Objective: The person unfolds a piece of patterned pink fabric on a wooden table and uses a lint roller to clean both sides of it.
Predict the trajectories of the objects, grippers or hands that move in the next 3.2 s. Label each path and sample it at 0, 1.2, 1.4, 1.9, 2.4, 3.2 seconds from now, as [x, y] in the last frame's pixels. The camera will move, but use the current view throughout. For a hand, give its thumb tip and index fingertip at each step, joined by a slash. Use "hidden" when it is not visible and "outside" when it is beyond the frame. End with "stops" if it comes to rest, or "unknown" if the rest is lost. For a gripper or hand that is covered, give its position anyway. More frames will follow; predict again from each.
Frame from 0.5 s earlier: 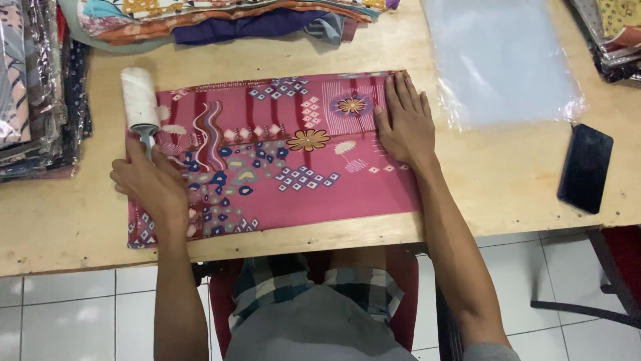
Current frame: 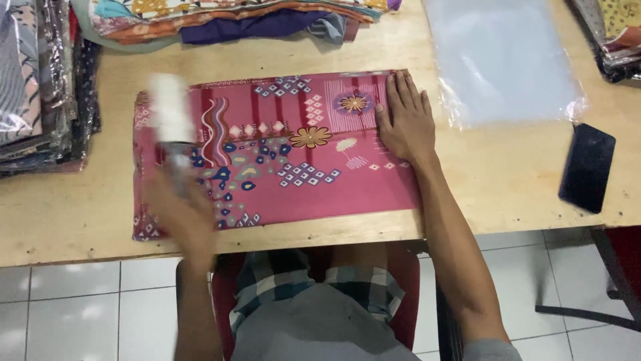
white lint roller with gray handle: [174, 122] [125, 160] [108, 172] [328, 166] [262, 169] [120, 198]
left hand: [188, 175]/[161, 168] [142, 195]/[135, 202] [129, 202]/[122, 210] [317, 213]/[312, 204] [262, 212]/[255, 211] [141, 234]/[135, 241]

